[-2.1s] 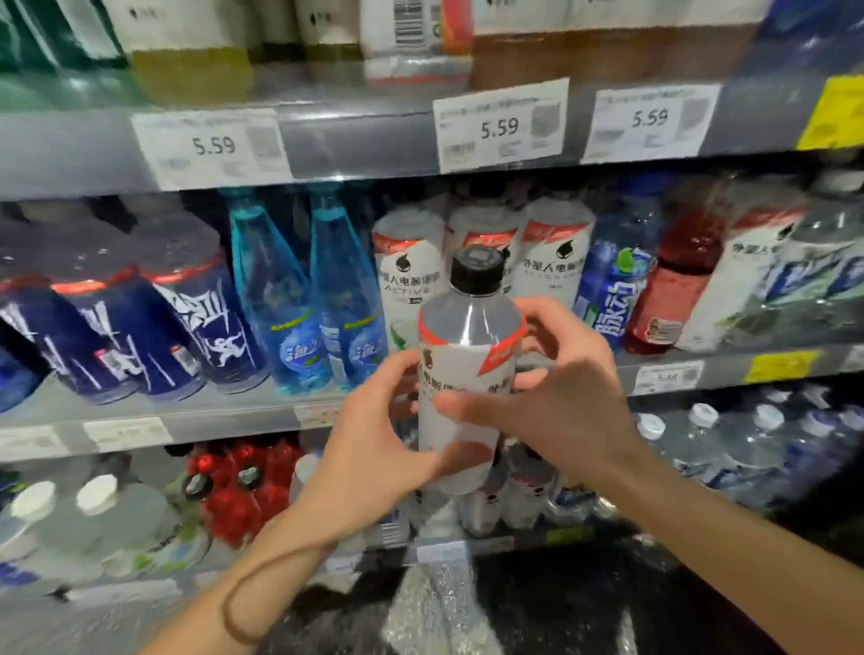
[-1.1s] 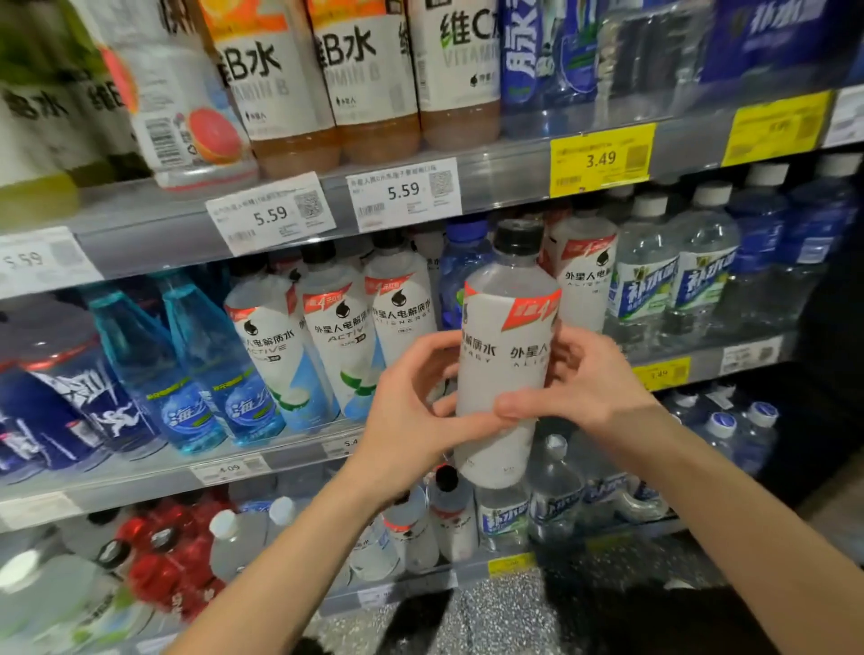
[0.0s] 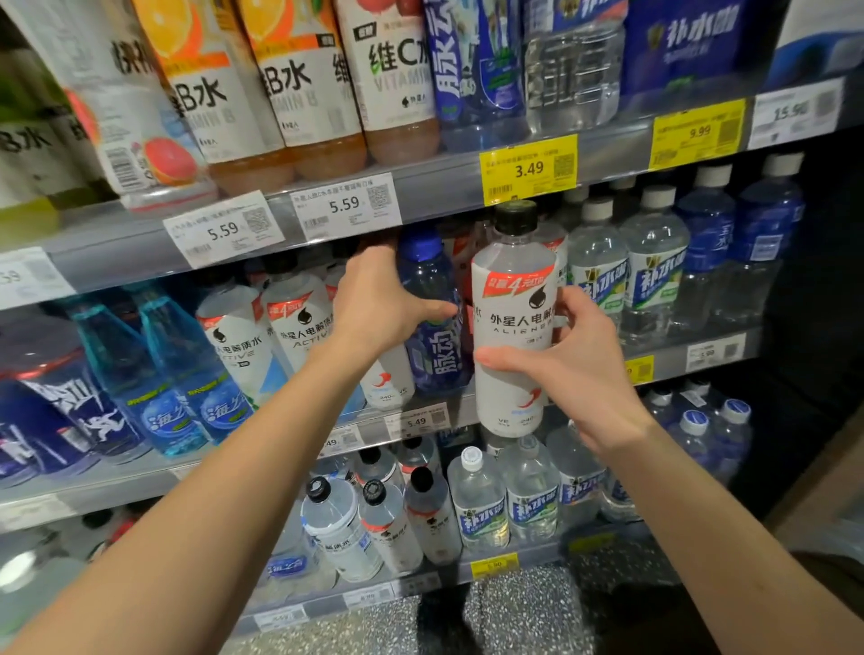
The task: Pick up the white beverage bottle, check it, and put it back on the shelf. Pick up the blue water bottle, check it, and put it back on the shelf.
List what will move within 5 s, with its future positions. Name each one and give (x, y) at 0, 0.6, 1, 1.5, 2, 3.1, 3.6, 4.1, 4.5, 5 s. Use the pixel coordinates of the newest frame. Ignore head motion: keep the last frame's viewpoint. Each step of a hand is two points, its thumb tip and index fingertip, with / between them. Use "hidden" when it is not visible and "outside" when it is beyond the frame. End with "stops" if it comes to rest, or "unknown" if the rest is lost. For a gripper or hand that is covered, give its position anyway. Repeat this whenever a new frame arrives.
white beverage bottle with black cap: (513, 321) (512, 306) (468, 303) (438, 312) (422, 313) (426, 310) (426, 314) (426, 314) (426, 314) hidden
blue water bottle with blue cap: (432, 311) (417, 315) (348, 368) (327, 409) (313, 400) (318, 381) (287, 374) (213, 413) (39, 420) outside
left hand: (461, 308)/(408, 277) (451, 323)/(420, 258) (373, 378)/(349, 307) (351, 420)/(325, 355) (337, 408)/(309, 344) (342, 381)/(314, 321) (307, 368)/(279, 306) (215, 417)/(182, 340) (55, 511)/(19, 400) outside
right hand: (477, 356)/(521, 300) (475, 335)/(522, 273) (431, 338)/(484, 271) (402, 343)/(455, 279) (394, 346)/(443, 286) (420, 338)/(453, 291) (346, 373)/(358, 326) (197, 484)/(204, 374) outside outside

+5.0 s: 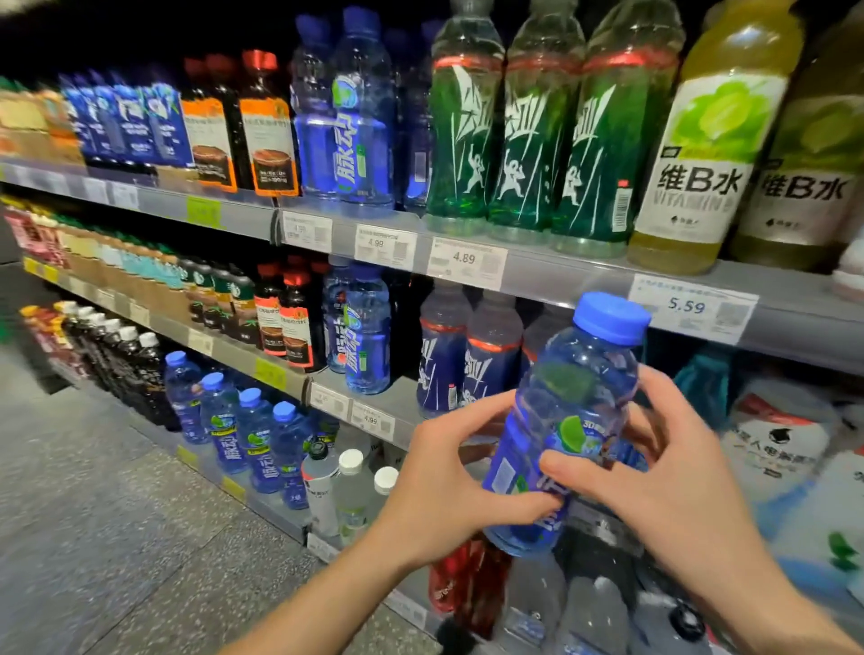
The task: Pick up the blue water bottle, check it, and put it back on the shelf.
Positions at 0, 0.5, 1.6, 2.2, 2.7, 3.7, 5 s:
blue water bottle with blue cap: (560, 425) (443, 391) (399, 373) (407, 353) (388, 346) (381, 335) (384, 336)
left hand: (544, 489)/(533, 399) (434, 451)/(412, 368) (395, 424)/(359, 358) (385, 400)/(358, 349) (370, 387)/(351, 339) (367, 352)/(350, 321) (357, 353)/(335, 314)
right hand: (543, 480)/(570, 380) (420, 437)/(430, 342) (367, 383)/(388, 323) (378, 362)/(403, 312) (356, 358)/(373, 306) (364, 334)/(383, 299) (365, 307)/(387, 283)

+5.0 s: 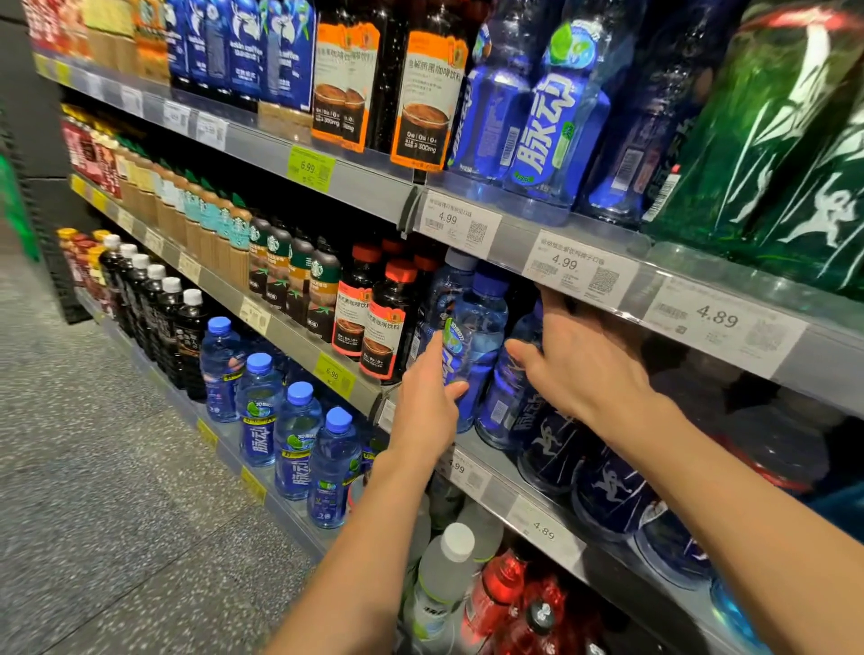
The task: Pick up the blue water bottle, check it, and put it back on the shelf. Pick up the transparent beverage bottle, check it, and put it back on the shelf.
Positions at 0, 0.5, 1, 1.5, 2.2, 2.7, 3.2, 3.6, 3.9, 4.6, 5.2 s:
left hand: (460, 382)/(441, 328) (472, 381)/(450, 340) (482, 383)/(443, 339) (547, 412)/(541, 396) outside/(832, 612) outside outside unknown

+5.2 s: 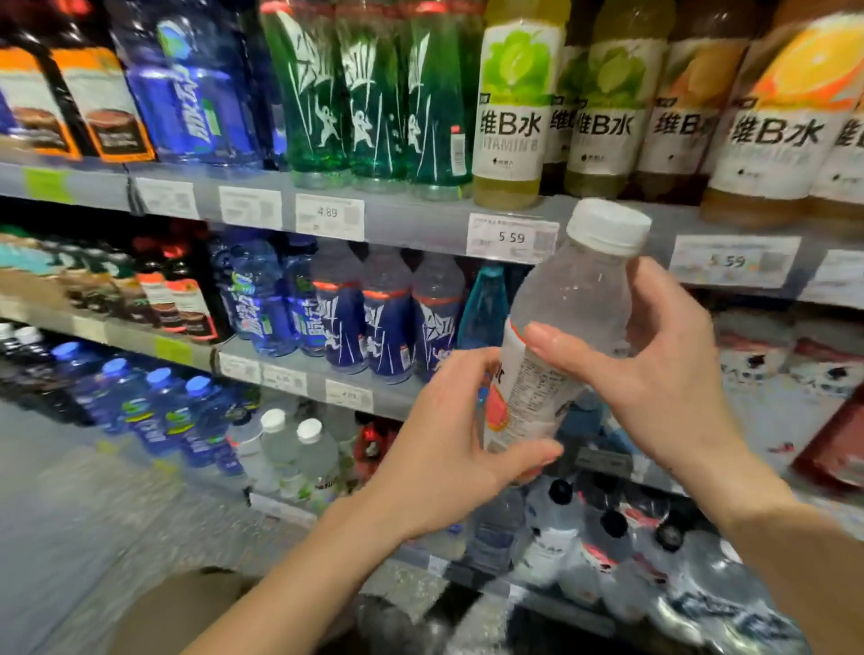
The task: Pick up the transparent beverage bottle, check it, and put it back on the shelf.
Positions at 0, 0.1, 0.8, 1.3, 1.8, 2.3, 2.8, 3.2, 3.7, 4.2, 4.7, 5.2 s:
transparent grapefruit drink bottle with white cap: (556, 338) (518, 368) (355, 439) (284, 440) (256, 441) (254, 434) (225, 433) (194, 429) (223, 428) (233, 446) (234, 452) hidden
white beverage bottle with black cap: (251, 448) (251, 448) (251, 448) (251, 448) (243, 454) (235, 460) (180, 484) (165, 478) (162, 473) (160, 476) (163, 465) (222, 453)
left hand: (560, 441)/(526, 355) (528, 451)/(498, 366) (334, 472)/(331, 420) (229, 455)/(225, 430) (249, 450)/(250, 411) (215, 464)/(220, 444) (153, 469)/(165, 433) (133, 484)/(145, 432) (133, 483)/(146, 429) (135, 489)/(145, 433) (138, 471)/(155, 416) (204, 417)/(214, 389)
right hand: (526, 333)/(565, 275) (479, 374)/(516, 307) (337, 452)/(360, 396) (265, 455)/(283, 405) (236, 454)/(259, 407) (223, 442)/(258, 399) (197, 440)/(227, 405) (166, 439)/(187, 398) (203, 435)/(221, 397) (215, 449)/(236, 407) (220, 439)/(229, 399) (216, 476)/(235, 422)

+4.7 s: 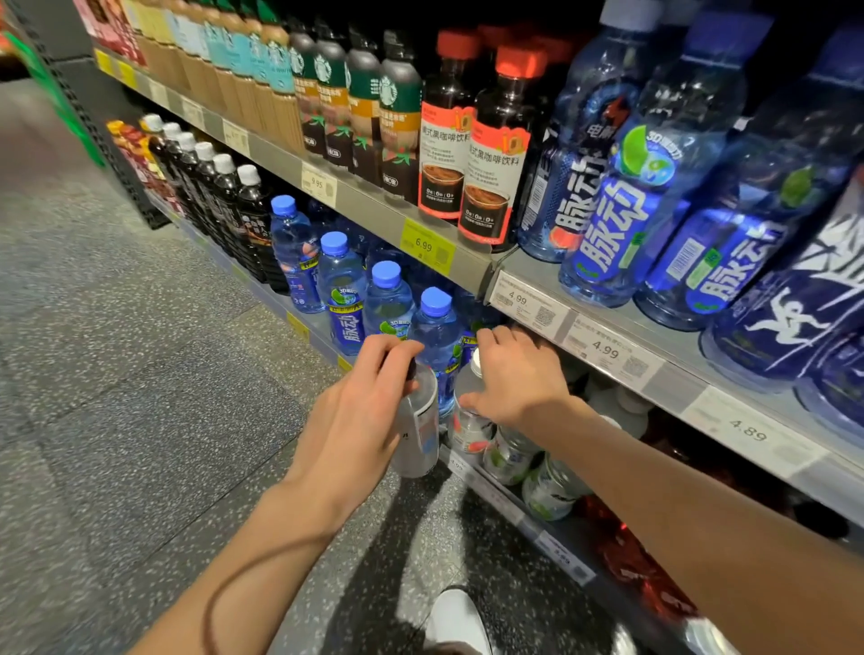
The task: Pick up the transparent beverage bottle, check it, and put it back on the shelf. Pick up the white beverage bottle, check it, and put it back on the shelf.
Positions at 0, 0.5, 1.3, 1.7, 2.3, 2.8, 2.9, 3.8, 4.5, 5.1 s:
white beverage bottle with black cap: (414, 419) (764, 601) hidden hidden hidden hidden hidden hidden hidden hidden
left hand: (384, 416)/(420, 345) (614, 439)/(624, 375) unknown
right hand: (463, 386)/(480, 331) (545, 517)/(584, 424) unknown

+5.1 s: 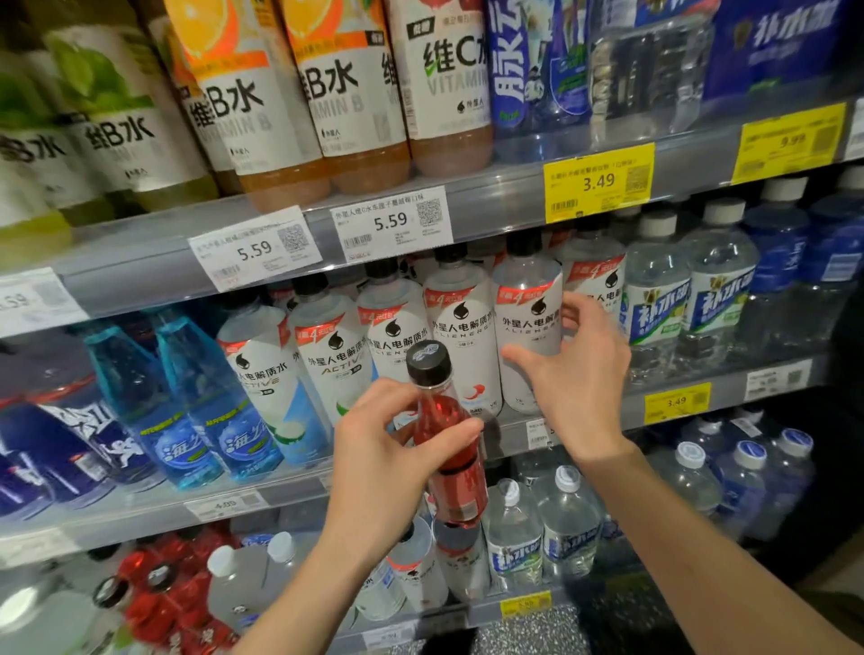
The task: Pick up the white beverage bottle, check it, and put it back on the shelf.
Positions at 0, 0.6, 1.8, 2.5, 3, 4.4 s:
red drink bottle with black cap: (448, 435) (451, 426) (104, 601) outside outside outside
left hand: (481, 421)/(464, 406) (482, 409)/(466, 386) (156, 573)/(151, 558) outside outside outside
right hand: (499, 348)/(552, 296) (503, 346)/(561, 295) (114, 595)/(120, 539) outside outside/(25, 613) (2, 653)/(19, 588)

